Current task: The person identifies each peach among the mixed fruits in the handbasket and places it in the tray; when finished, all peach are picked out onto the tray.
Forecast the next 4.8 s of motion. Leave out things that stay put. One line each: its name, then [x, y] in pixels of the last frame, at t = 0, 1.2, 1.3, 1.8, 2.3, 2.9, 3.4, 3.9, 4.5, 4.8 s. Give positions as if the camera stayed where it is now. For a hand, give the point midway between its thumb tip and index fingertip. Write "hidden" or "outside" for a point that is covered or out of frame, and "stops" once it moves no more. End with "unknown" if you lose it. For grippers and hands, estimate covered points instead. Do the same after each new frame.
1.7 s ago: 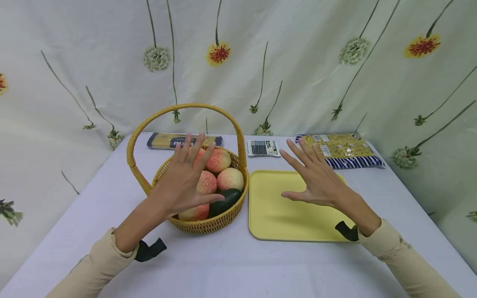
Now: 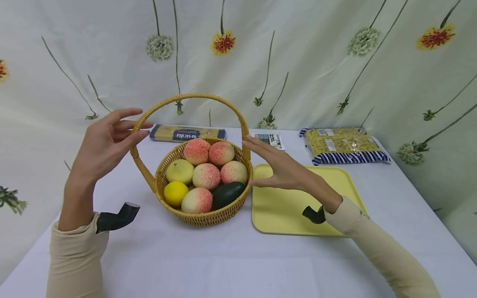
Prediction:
right hand: [237, 163] [205, 150] [203, 148] [196, 138] [195, 145] [203, 150] stops

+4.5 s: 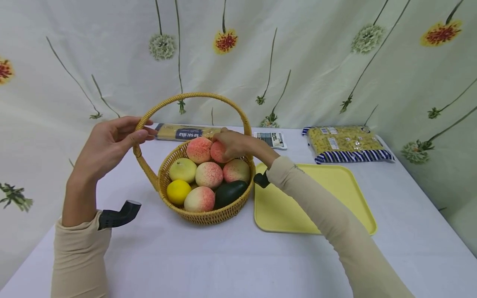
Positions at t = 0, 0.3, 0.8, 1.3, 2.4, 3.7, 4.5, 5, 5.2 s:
pink and cream peach: [221, 151] [222, 151] [220, 153] [221, 153] [233, 165] [268, 162] [273, 164] [271, 168] [272, 168]
left hand: [142, 130] [142, 130] [142, 130] [142, 130] [142, 130] [136, 137] stops
right hand: [207, 150] [207, 151] [207, 152] [206, 153] [221, 161] [257, 160] [261, 161] [259, 166] [260, 167]

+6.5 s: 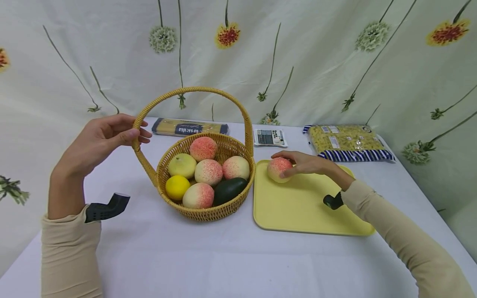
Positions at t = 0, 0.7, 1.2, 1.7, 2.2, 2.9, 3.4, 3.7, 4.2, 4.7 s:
right hand: [266, 165] [266, 164] [262, 154] [257, 152] [244, 152] [213, 146] [203, 136] [197, 137] [190, 134] [188, 131]

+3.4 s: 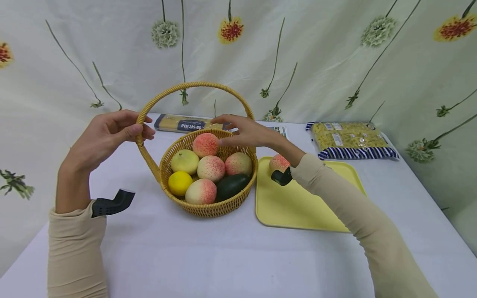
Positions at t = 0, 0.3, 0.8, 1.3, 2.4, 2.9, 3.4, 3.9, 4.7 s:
right hand: [206, 132] [200, 133] [193, 130] [191, 127] [190, 136] [192, 139] [201, 140] stops

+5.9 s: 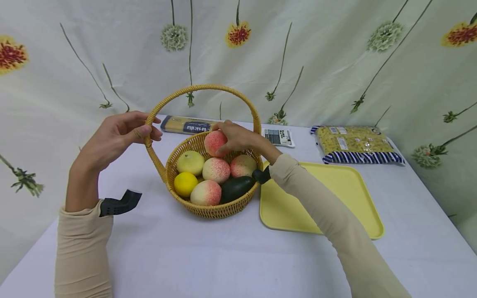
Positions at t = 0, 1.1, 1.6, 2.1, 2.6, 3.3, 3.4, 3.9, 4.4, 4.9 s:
pink and cream peach: [216, 143] [219, 148] [224, 154] [245, 151] [262, 154] [283, 157] [289, 157] [300, 159] [310, 159] [317, 161]
right hand: [205, 141] [207, 145] [213, 153] [234, 150] [252, 152] [273, 154] [278, 154] [289, 155] [301, 156] [307, 158]

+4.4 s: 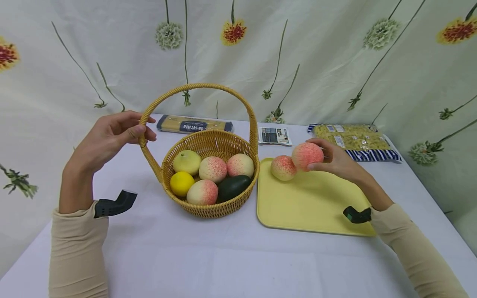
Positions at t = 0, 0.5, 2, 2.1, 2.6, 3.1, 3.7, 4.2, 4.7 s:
pink and cream peach: [307, 157] [314, 159] [315, 170] stops
right hand: [297, 154] [304, 156] [305, 165] stops

